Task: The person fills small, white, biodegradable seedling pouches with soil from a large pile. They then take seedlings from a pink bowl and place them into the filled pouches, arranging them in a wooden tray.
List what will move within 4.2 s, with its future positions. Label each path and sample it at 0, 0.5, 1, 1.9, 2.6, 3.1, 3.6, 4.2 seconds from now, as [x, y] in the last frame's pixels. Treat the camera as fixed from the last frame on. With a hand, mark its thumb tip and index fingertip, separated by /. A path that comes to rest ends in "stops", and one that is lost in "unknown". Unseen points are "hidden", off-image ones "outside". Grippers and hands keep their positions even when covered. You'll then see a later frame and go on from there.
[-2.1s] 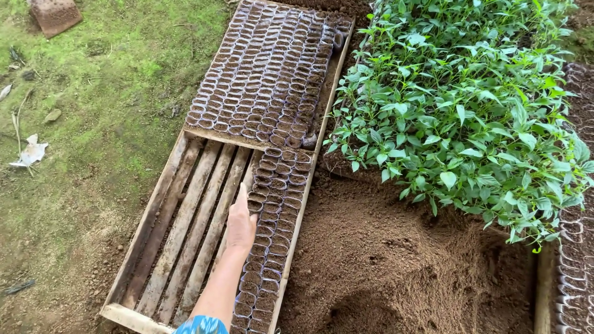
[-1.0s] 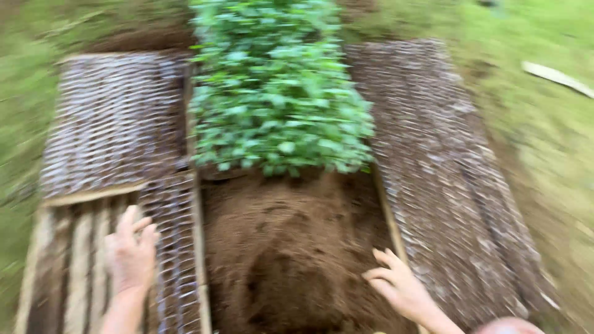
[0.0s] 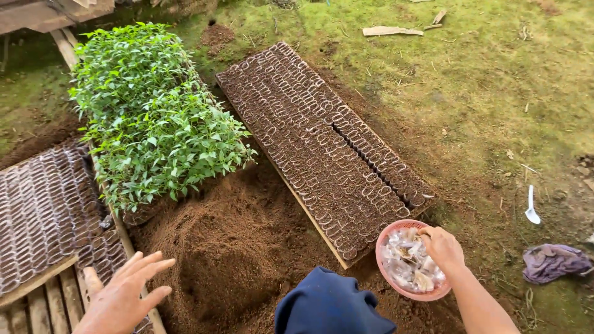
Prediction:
small white seedling pouch: hidden hidden hidden hidden [301, 246] [226, 258] [223, 265] [223, 273]
left hand: [169, 289]/[175, 263] [178, 303]/[185, 277] [181, 313]/[189, 288] [179, 325]/[187, 299] [231, 280]/[237, 258] [227, 261]/[225, 265] [223, 269]/[222, 271] [225, 276]/[221, 284]
right hand: [424, 235]/[420, 233] [430, 239]/[429, 242] [425, 257]/[419, 259] [403, 254]/[405, 252] [300, 242]/[300, 244] [217, 252]/[221, 251] [219, 265]/[222, 267] [223, 276]/[213, 273]

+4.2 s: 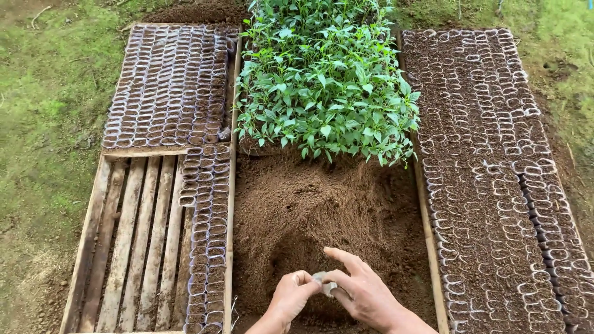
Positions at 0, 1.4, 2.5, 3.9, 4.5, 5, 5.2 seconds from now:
small white seedling pouch: [326, 283] [335, 278] [333, 303] [318, 257] [320, 240] [328, 238] [326, 238]
left hand: [321, 282]/[315, 289] [329, 285]/[323, 286] [333, 303]/[332, 294] [311, 266]/[323, 254] [313, 247]/[322, 242] [323, 245]/[323, 249] [312, 245]/[326, 239]
right hand: [329, 291]/[321, 281] [336, 293]/[328, 271] [340, 298]/[335, 290] [336, 257]/[322, 242] [350, 247]/[344, 241] [344, 227]/[336, 228] [316, 235]/[316, 210]

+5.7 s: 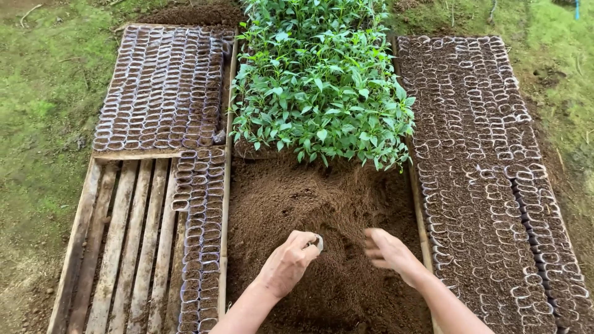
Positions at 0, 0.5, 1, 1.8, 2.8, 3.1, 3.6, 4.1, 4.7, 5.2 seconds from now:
left hand: [309, 249]/[320, 246] [320, 254]/[317, 258] [321, 256]/[327, 249] [314, 255]/[314, 257] [319, 256]/[316, 254] [318, 257]/[318, 257] [321, 258]/[322, 255] [318, 258]/[328, 245] [316, 261]/[317, 258] [317, 259]/[319, 255]
right hand: [370, 231]/[362, 231] [359, 231]/[340, 237] [316, 237]/[318, 230] [356, 233]/[349, 242] [350, 210]/[342, 203] [350, 235]/[354, 234] [348, 218]/[331, 231] [306, 238]/[305, 213] [350, 219]/[333, 225] [333, 246]/[318, 242]

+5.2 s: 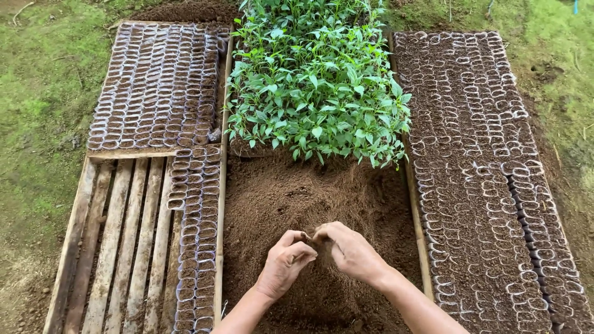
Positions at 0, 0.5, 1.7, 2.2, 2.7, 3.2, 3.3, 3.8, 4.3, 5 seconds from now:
small white seedling pouch: [307, 243] [328, 246] [319, 275] [315, 274] [318, 270] [318, 268] [316, 272] [332, 266] [337, 266] [332, 288]
left hand: [314, 257]/[316, 253] [321, 254]/[321, 245] [334, 302]/[334, 266] [327, 294]/[329, 272] [333, 299]/[339, 262] [323, 293]/[336, 260] [319, 295]/[336, 263] [316, 266]/[342, 235] [320, 269]/[331, 234] [342, 315]/[349, 276]
right hand: [330, 245]/[315, 240] [338, 253]/[332, 245] [340, 300]/[324, 282] [322, 288]/[311, 268] [346, 281]/[322, 277] [334, 290]/[314, 277] [332, 298]/[315, 284] [347, 292]/[326, 289] [358, 300]/[338, 288] [360, 290]/[327, 282]

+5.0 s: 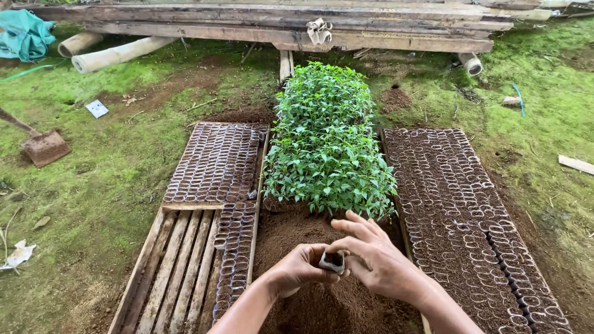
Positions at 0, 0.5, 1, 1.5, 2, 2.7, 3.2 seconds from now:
small white seedling pouch: [332, 262] [329, 262] [315, 252] [311, 245] [314, 252] [324, 255] [326, 256]
left hand: [338, 280]/[344, 261] [340, 279]/[346, 262] [322, 268]/[327, 249] [320, 259]/[320, 234] [322, 267]/[326, 246] [335, 271]/[337, 253] [335, 269]/[339, 252]
right hand: [348, 261]/[329, 253] [352, 268]/[324, 261] [360, 232]/[343, 219] [356, 291]/[351, 306] [352, 240]/[343, 244] [339, 200]/[335, 211] [332, 207]/[318, 216]

